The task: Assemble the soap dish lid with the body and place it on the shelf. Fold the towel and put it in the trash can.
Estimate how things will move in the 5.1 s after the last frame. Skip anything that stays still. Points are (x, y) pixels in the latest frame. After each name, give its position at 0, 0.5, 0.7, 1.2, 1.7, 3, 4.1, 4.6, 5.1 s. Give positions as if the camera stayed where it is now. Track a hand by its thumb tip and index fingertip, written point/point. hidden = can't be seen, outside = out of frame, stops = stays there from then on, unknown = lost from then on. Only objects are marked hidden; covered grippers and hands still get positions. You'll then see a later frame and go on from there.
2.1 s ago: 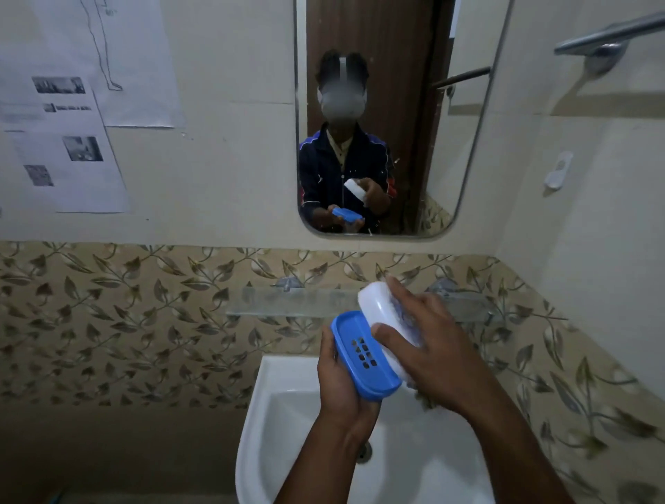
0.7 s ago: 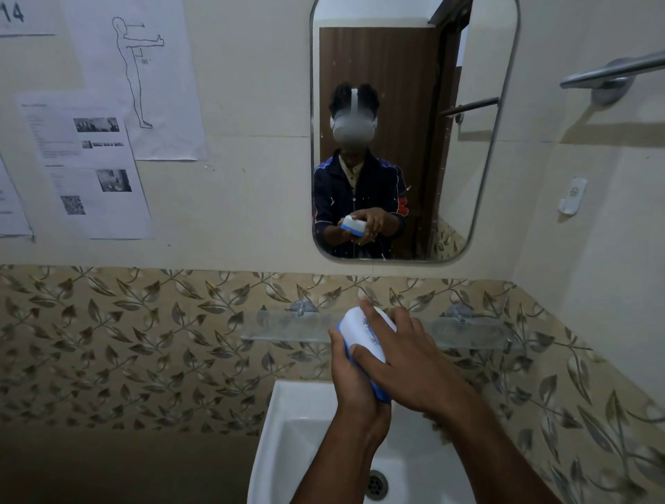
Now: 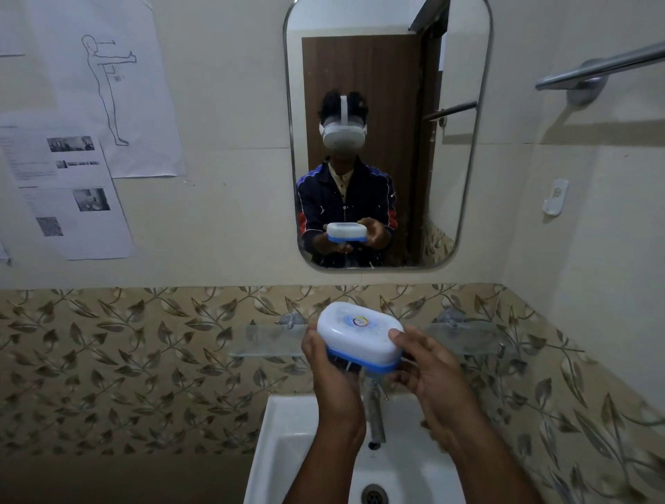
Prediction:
blue soap dish base: (359, 360) (368, 348) stops
checkered towel: (438, 428) (438, 428) (438, 428) (438, 428) (438, 428) (438, 428) (450, 412) (458, 432) (394, 409)
left hand: (316, 332)/(327, 316) (343, 324)/(339, 319) (346, 324)/(345, 321) (344, 318)/(340, 320) (342, 321)/(337, 323) (353, 343)/(366, 364) (449, 419)/(457, 438) (458, 438)/(462, 445) (380, 385)/(406, 393)
right hand: (390, 337)/(397, 328) (392, 320)/(394, 319) (393, 322)/(394, 322) (390, 319)/(392, 320) (384, 321)/(387, 327) (415, 326)/(405, 333) (470, 431)/(461, 446) (473, 422)/(454, 424) (396, 438)/(383, 392)

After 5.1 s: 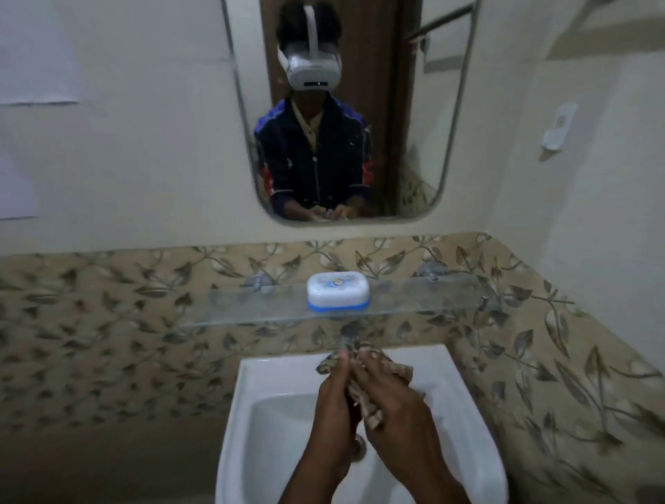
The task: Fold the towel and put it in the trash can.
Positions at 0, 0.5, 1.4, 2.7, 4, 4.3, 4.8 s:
checkered towel: (366, 376) (122, 463) (132, 405) outside (274, 341) (271, 348) (210, 362)
left hand: (350, 352)/(378, 357) (201, 357)/(251, 348) (196, 309)/(241, 318) (271, 304)/(298, 331) (224, 280)/(233, 285) (224, 296)/(220, 289) (138, 282)/(154, 283)
right hand: (368, 404)/(353, 358) (247, 374)/(248, 339) (241, 369)/(233, 352) (404, 338)/(417, 322) (325, 289)/(324, 255) (322, 306)/(318, 249) (270, 275)/(270, 264)

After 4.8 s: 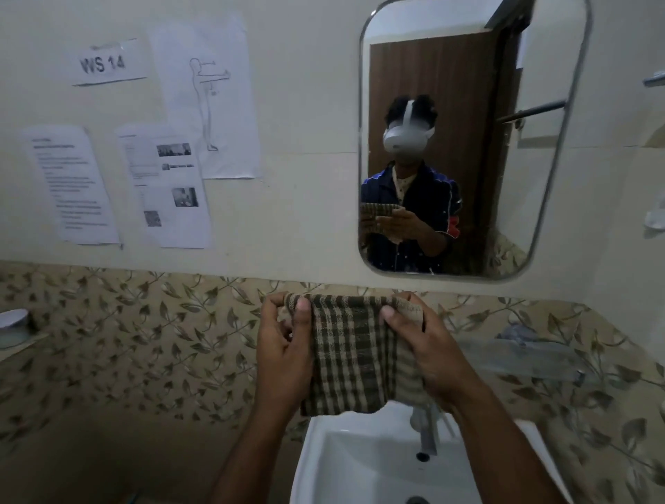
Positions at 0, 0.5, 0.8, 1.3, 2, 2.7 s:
checkered towel: (353, 353) (176, 457) outside outside outside outside
left hand: (304, 301)/(309, 303) (120, 465)/(132, 448) outside outside outside outside
right hand: (382, 309)/(379, 303) (197, 425)/(192, 416) (152, 501)/(144, 503) outside outside outside

